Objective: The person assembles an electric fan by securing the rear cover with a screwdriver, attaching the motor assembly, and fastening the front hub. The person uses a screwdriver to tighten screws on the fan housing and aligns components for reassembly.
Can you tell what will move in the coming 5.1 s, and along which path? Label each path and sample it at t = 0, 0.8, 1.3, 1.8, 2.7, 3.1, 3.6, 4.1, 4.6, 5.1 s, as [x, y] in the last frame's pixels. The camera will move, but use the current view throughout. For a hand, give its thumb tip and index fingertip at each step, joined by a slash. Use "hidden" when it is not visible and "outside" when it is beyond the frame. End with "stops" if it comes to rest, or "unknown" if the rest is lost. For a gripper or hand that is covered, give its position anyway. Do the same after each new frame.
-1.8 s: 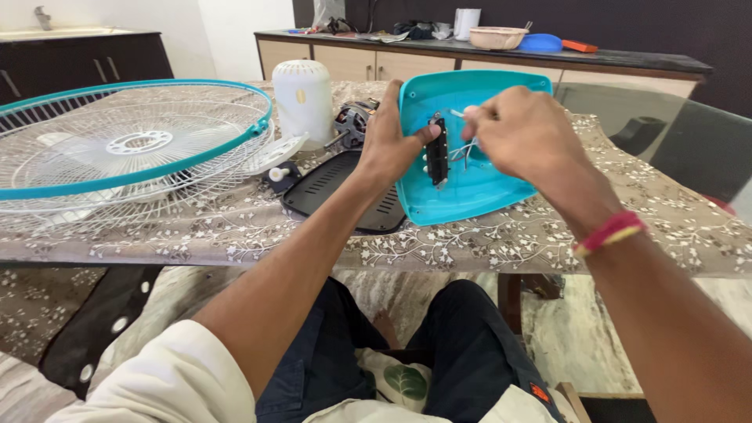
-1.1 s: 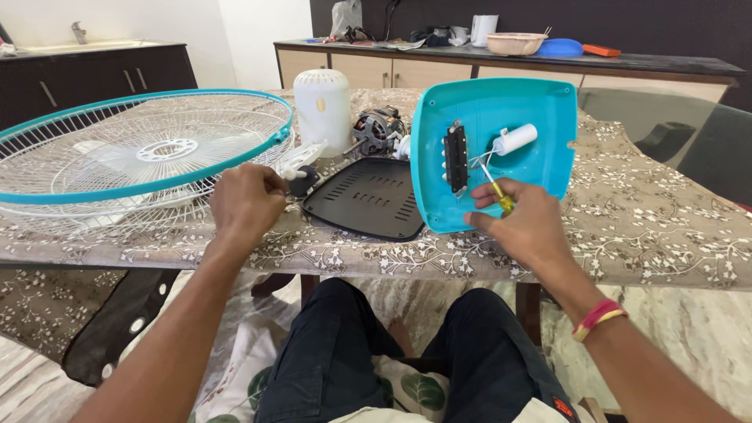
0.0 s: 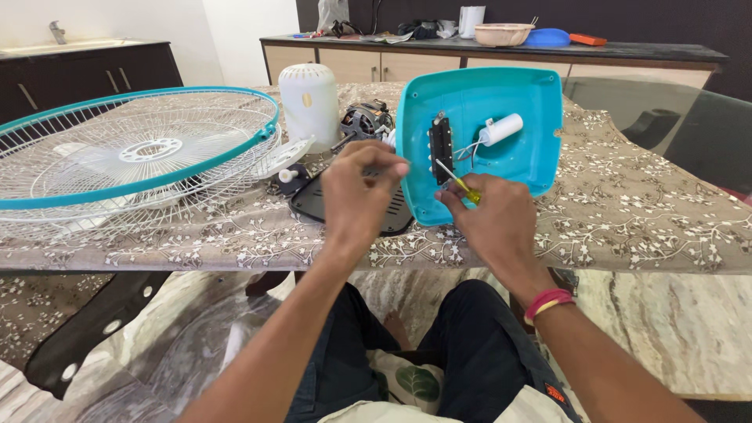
yellow-handled screwdriver: [459, 183] [480, 183] [487, 180] [469, 173] [441, 185] [443, 181] [440, 179] [440, 191] [441, 194] [492, 197]
left hand: [402, 168]/[400, 159] [443, 183]/[438, 175] [429, 167]/[387, 144] [436, 181]/[402, 146] [438, 174]/[401, 147] [438, 176]/[404, 152] [441, 176]/[407, 151] [439, 175]/[406, 148] [437, 174]/[404, 150] [438, 176]/[411, 153]
right hand: [435, 196]/[452, 191] [447, 187]/[448, 168] [456, 187]/[461, 184] [441, 183]/[451, 178] [443, 187]/[453, 186] [445, 188]/[456, 185] [446, 188]/[454, 194] [444, 191]/[451, 191] [444, 191]/[453, 195] [500, 204]/[501, 188]

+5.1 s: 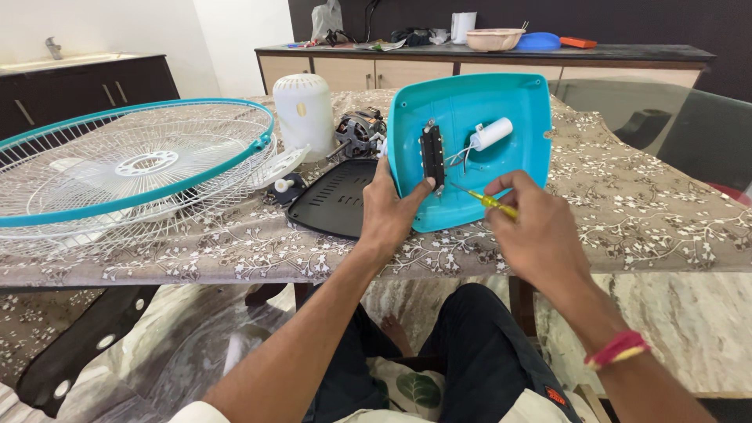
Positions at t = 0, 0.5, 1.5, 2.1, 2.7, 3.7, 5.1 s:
yellow-handled screwdriver: [485, 201] [468, 214] [468, 213] [465, 206] [466, 209] [465, 203] [528, 148]
left hand: [431, 181]/[404, 159] [431, 181]/[406, 161] [433, 182]/[407, 162] [433, 182]/[407, 162] [432, 181]/[405, 157] [439, 182]/[409, 162] [399, 244]/[373, 223]
right hand: [493, 208]/[494, 192] [478, 214]/[478, 219] [459, 211]/[487, 201] [468, 203]/[487, 218] [442, 201]/[476, 196] [456, 202]/[475, 206] [507, 159]/[512, 173]

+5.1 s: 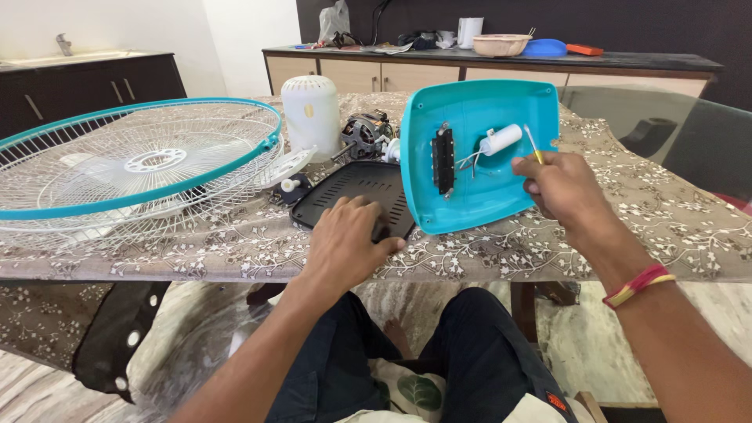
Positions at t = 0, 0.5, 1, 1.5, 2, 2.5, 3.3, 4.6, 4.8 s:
yellow-handled screwdriver: [537, 153] [526, 156] [521, 148] [535, 97] [592, 146] [566, 167] [558, 162] [566, 129] [564, 115]
black vented cover plate: [356, 195] [361, 146] [284, 103] [387, 93] [502, 113] [493, 148] [477, 153] [454, 155] [452, 154]
left hand: [405, 246]/[380, 223] [343, 146]/[331, 152] [165, 94]/[196, 108] [249, 85]/[283, 82] [419, 140]/[409, 78] [416, 164]/[411, 97] [404, 164]/[399, 168] [365, 113]/[362, 116] [366, 94]/[375, 103]
right hand: [516, 163]/[520, 177] [502, 164]/[504, 176] [494, 157]/[494, 166] [499, 86]/[492, 94] [572, 132]/[571, 150] [544, 165]/[560, 176] [520, 173]/[542, 161] [524, 127]/[525, 137] [526, 109]/[526, 128]

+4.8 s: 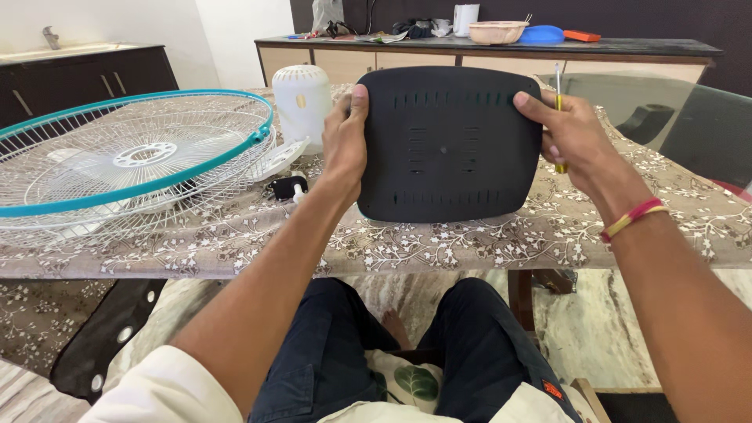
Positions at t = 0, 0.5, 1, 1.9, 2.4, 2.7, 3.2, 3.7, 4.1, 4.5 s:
yellow-handled screwdriver: [558, 105] [564, 99] [541, 141] [555, 172] [609, 116] [575, 108] [478, 117] [438, 96] [415, 88] [401, 86]
black vented cover plate: [445, 146] [454, 148] [442, 122] [465, 144] stops
left hand: [358, 86]/[368, 95] [380, 105]/[363, 108] [397, 170]/[378, 154] [340, 154]/[340, 148] [326, 188]/[323, 184] [323, 181]/[322, 178] [357, 139]/[359, 142] [381, 111]/[375, 108] [378, 107]/[371, 89] [378, 108]/[374, 95]
right hand: [519, 99]/[520, 118] [525, 91]/[518, 103] [504, 172]/[522, 162] [521, 209]/[538, 194] [561, 110]/[567, 103] [526, 108]/[526, 108] [429, 128]/[432, 116] [396, 115]/[397, 109] [396, 93]/[402, 93] [388, 92]/[399, 87]

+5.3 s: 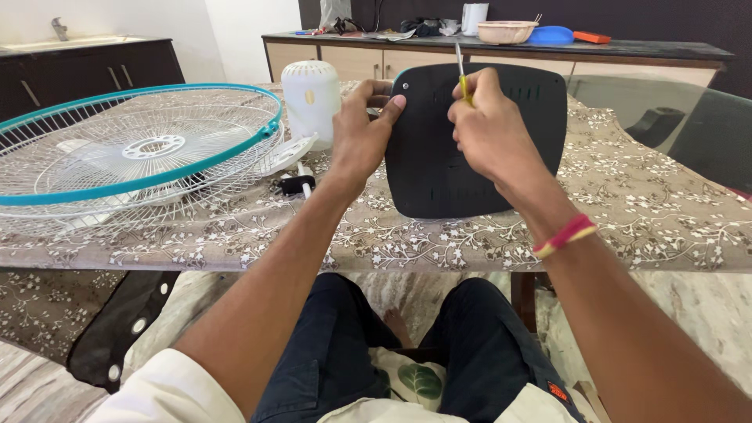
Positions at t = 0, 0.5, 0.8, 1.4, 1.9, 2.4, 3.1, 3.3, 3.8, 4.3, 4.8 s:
yellow-handled screwdriver: [464, 85] [452, 95] [459, 113] [447, 109] [436, 109] [434, 100] [430, 103] [428, 104] [425, 99] [438, 91] [452, 93]
left hand: [401, 99]/[392, 91] [400, 94]/[392, 91] [338, 138]/[337, 133] [334, 160]/[332, 158] [399, 101]/[388, 79] [416, 99]/[403, 69] [408, 102]/[410, 85] [400, 96]/[408, 82] [401, 97]/[389, 70] [408, 99]/[400, 82] [417, 91]/[409, 69]
right hand: [452, 103]/[458, 98] [470, 101]/[458, 92] [442, 114]/[457, 120] [444, 128]/[438, 90] [446, 111]/[446, 103] [443, 95]/[442, 97] [418, 86]/[431, 88] [427, 109]/[445, 81] [408, 79]/[446, 85] [439, 89]/[456, 81] [429, 95]/[471, 73]

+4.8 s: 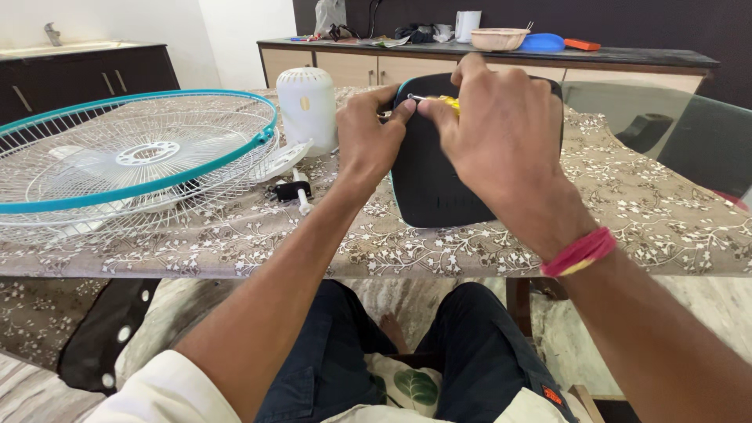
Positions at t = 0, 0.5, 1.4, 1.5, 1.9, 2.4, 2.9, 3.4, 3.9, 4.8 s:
yellow-handled screwdriver: [444, 102] [447, 111] [444, 108] [441, 105] [443, 109] [434, 98] [440, 107] [448, 142] [457, 157] [467, 179]
small silver screw: [410, 96] [418, 101] [415, 104] [417, 104] [423, 98] [427, 94] [425, 93] [417, 100] stops
left hand: [410, 100]/[403, 78] [416, 118]/[409, 96] [417, 117]/[404, 93] [419, 118]/[409, 96] [423, 117]/[415, 98] [428, 125]/[424, 93] [424, 131]/[420, 96] [344, 128]/[343, 123] [302, 195]/[306, 193] [308, 186]/[313, 187]
right hand: [422, 105]/[463, 83] [429, 104]/[462, 113] [438, 114]/[457, 104] [438, 113]/[456, 107] [435, 131]/[457, 96] [437, 104]/[457, 97] [445, 107]/[434, 133] [431, 159]/[432, 165] [441, 173]/[440, 175] [450, 194]/[449, 195]

